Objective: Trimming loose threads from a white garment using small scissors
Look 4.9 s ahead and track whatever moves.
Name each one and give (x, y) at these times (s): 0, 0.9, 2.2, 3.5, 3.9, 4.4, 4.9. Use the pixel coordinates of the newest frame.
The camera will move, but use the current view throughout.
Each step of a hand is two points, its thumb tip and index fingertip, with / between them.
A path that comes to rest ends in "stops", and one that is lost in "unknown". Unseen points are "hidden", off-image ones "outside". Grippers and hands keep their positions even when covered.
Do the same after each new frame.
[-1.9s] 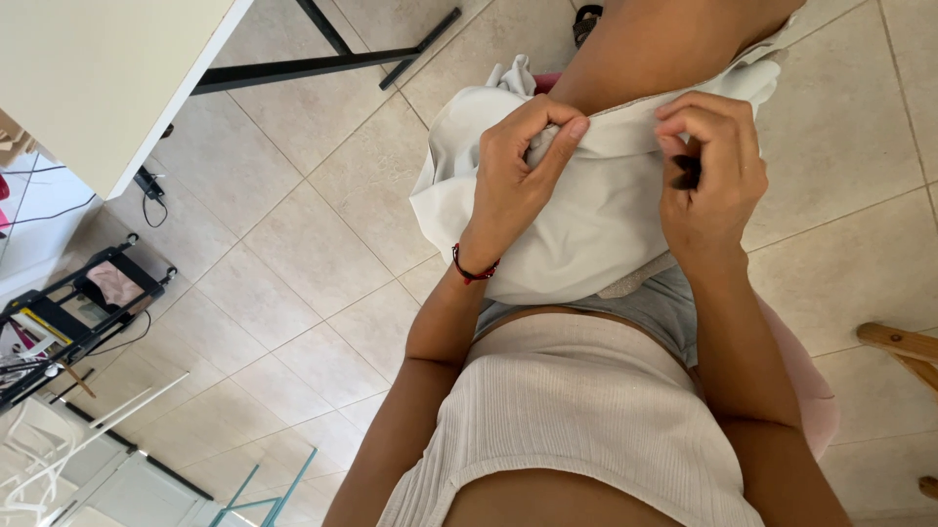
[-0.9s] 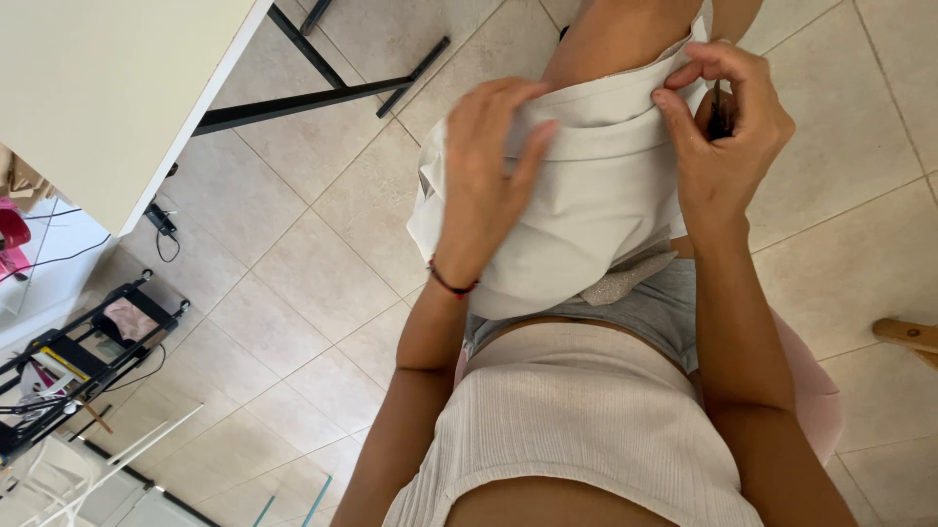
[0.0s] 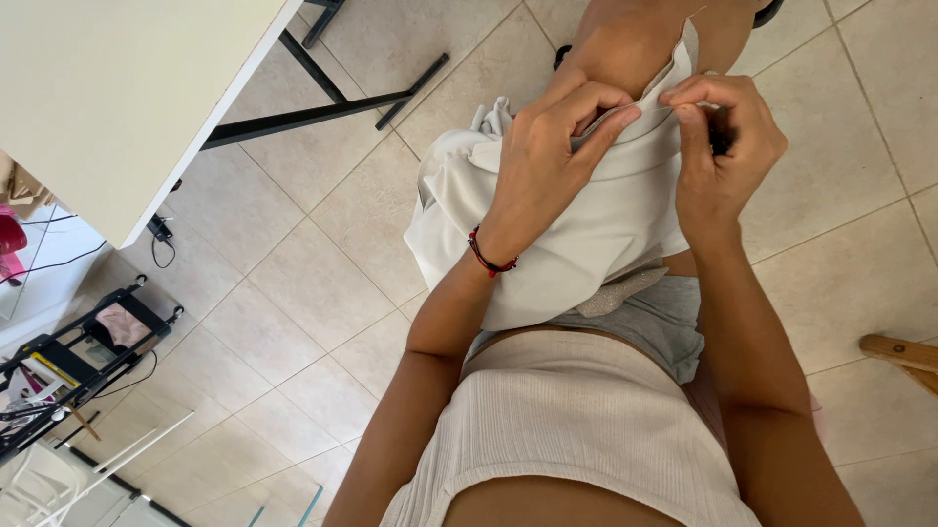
white garment with beige lining: (586, 220) (567, 207) (554, 240) (545, 235) (536, 237) (526, 234) (519, 233)
small black thread snips: (720, 135) hidden (617, 236) (839, 290) (577, 238) (573, 235) (584, 241)
left hand: (632, 110)/(625, 120) (527, 104)/(536, 133) (567, 209)/(571, 187) (513, 220)/(512, 219) (517, 227)/(511, 229) (505, 225)/(500, 221) (499, 242)/(496, 249)

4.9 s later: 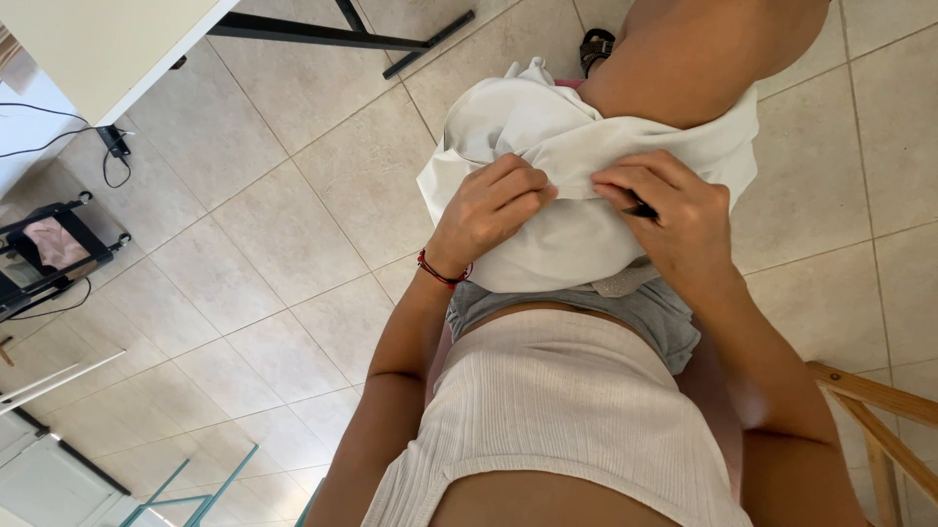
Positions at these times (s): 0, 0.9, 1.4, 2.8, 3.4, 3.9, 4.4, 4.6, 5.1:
white garment with beige lining: (575, 187) (578, 187) (583, 187) (595, 162) (621, 193) (616, 202) (631, 207) (598, 205) (546, 189)
small black thread snips: (639, 206) (650, 227) (658, 224) (728, 213) (894, 208) (866, 126) (839, 50) (829, 21) (820, 31)
left hand: (556, 191)/(547, 201) (563, 204)/(550, 214) (561, 207)/(561, 206) (642, 201)/(640, 215) (648, 210)/(635, 182) (580, 321)/(567, 302) (507, 360)/(502, 324) (524, 321)/(529, 282) (679, 120)/(697, 78)
right hand: (597, 183)/(597, 178) (599, 201)/(603, 202) (622, 194)/(624, 200) (688, 208)/(682, 214) (884, 160)/(878, 169) outside unknown

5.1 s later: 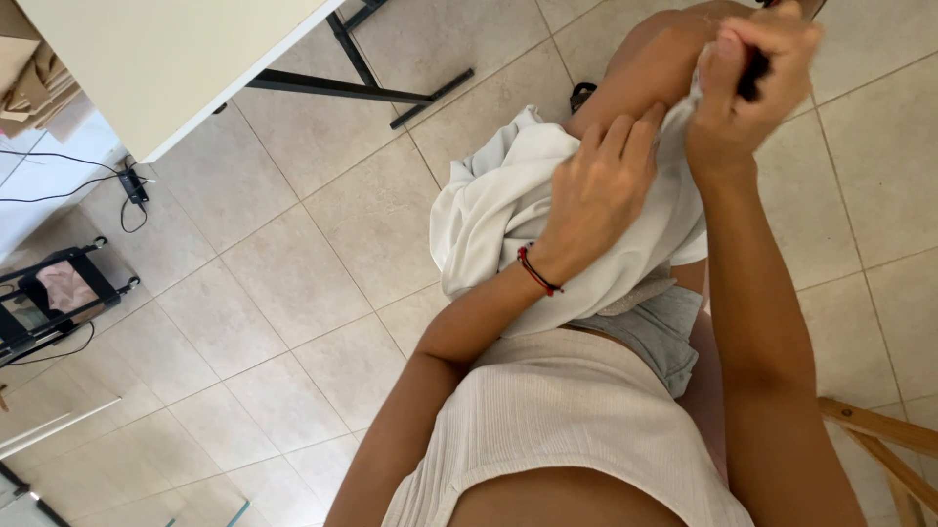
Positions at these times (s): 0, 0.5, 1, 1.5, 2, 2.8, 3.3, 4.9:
white garment with beige lining: (535, 212) (588, 225) (599, 233) (598, 234) (594, 232) (593, 240) (589, 234) (609, 224)
small black thread snips: (752, 73) (684, 97) (681, 111) (767, 46) (675, 197) (682, 175) hidden hidden
left hand: (648, 150)/(660, 115) (582, 141)/(581, 126) (635, 119)/(622, 138) (603, 153)/(589, 176) (602, 153)/(616, 159) (619, 175)/(618, 181) (594, 157)/(578, 174) (600, 157)/(598, 158)
right hand: (736, 36)/(722, 43) (673, 71)/(665, 78) (671, 50)/(670, 62) (745, 15)/(733, 38) (626, 150)/(640, 139) (641, 155)/(638, 157) (642, 91)/(656, 103) unknown

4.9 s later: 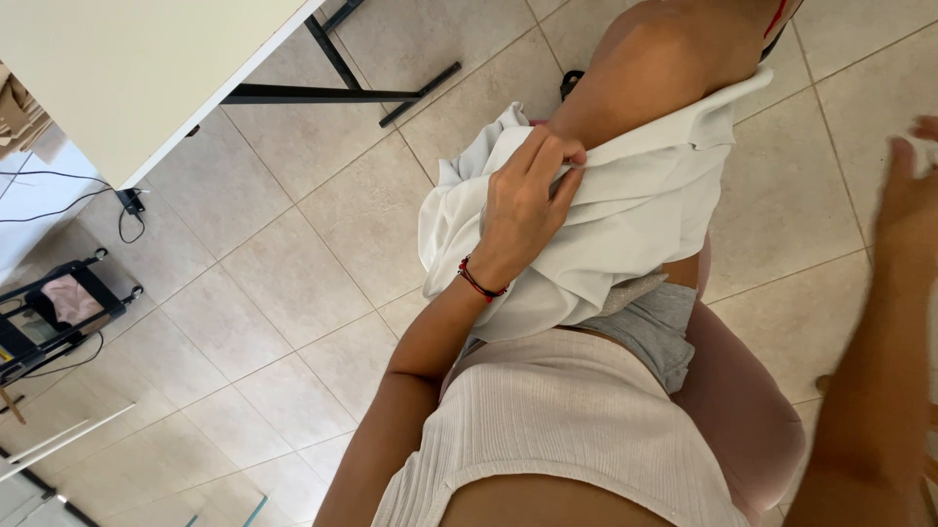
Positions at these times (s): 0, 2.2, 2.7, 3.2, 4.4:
white garment with beige lining: (594, 227) (593, 246) (579, 176) (574, 168) (593, 149)
small black thread snips: hidden hidden (835, 326) (654, 327) (715, 252)
left hand: (582, 158)/(579, 160) (517, 244)/(525, 238) (565, 30)/(537, 40) (613, 215)/(608, 206) (631, 194)/(639, 187)

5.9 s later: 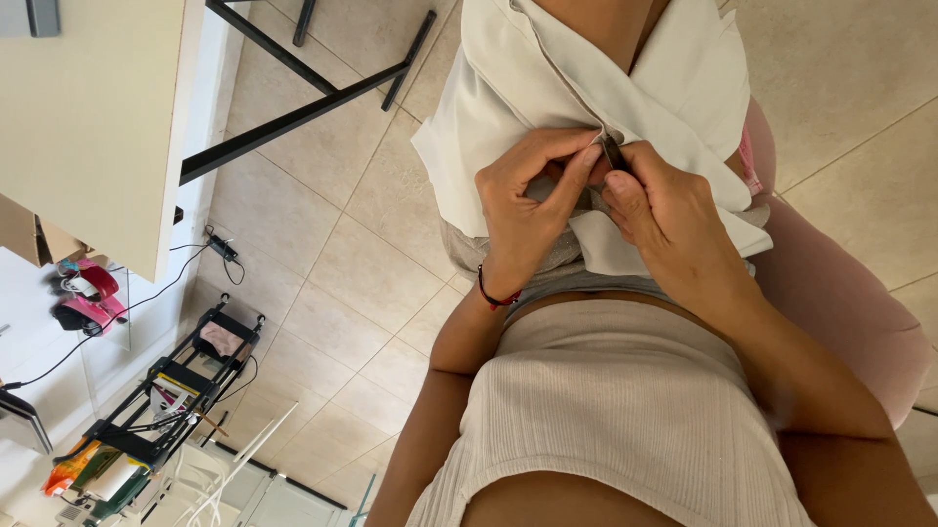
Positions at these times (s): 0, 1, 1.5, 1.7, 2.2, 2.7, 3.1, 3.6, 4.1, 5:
small black thread snips: (614, 155) (617, 153) (641, 180) (690, 155) (683, 123) (622, 168) (609, 147) (610, 142) (665, 143) (693, 104)
left hand: (596, 146)/(604, 136) (600, 146)/(606, 133) (598, 145)/(604, 135) (592, 147)/(600, 146) (593, 146)/(582, 130) (586, 134)/(590, 116) (582, 136)/(586, 115) (586, 137)/(590, 117) (576, 141)/(581, 131) (567, 126)/(569, 113)
right hand: (619, 165)/(604, 197) (625, 163)/(604, 196) (612, 192)/(617, 195) (599, 144)/(623, 123) (621, 101)/(632, 117) (600, 170)/(599, 178) (598, 153)/(592, 171) (602, 150)/(596, 173) (595, 156)/(630, 145) (666, 99)/(653, 77)

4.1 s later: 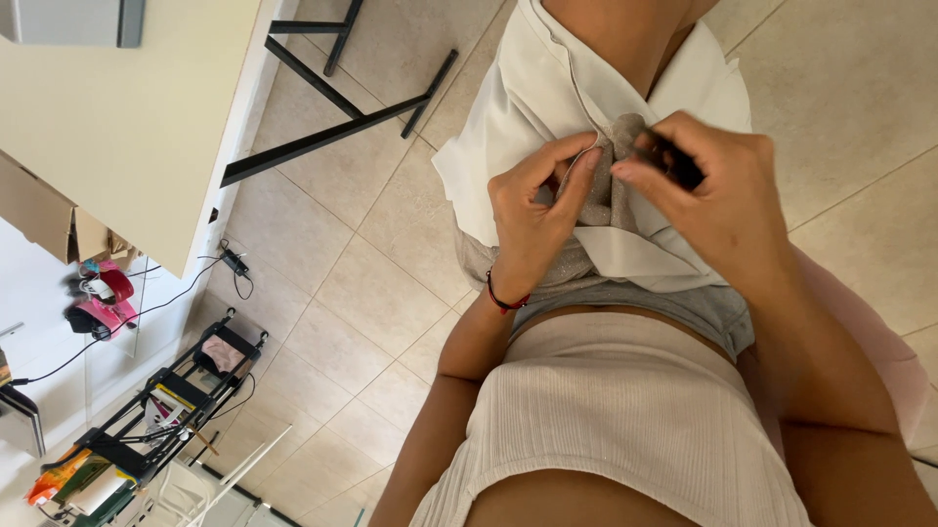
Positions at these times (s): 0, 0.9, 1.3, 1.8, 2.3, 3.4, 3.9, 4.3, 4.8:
white garment with beige lining: (598, 135) (598, 146) (592, 131) (594, 131) (588, 154) (597, 164) (613, 164) (562, 154) (548, 157)
small black thread snips: (674, 160) (701, 121) (615, 160) (614, 141) (663, 101) (733, 190) outside (591, 157) (590, 152)
left hand: (593, 155)/(598, 146) (585, 141)/(587, 130) (586, 149)/(591, 129) (587, 150)/(592, 134) (568, 150)/(572, 140) (554, 81)/(552, 96) (565, 144)/(566, 156) (546, 124)/(563, 122) (543, 128)/(560, 141)
right hand: (610, 169)/(642, 162) (676, 114)/(665, 98) (607, 164)/(601, 177) (619, 145)/(604, 175) (591, 103)/(611, 112) (670, 199)/(690, 173) outside (581, 143)/(563, 171) (580, 137)/(571, 171)

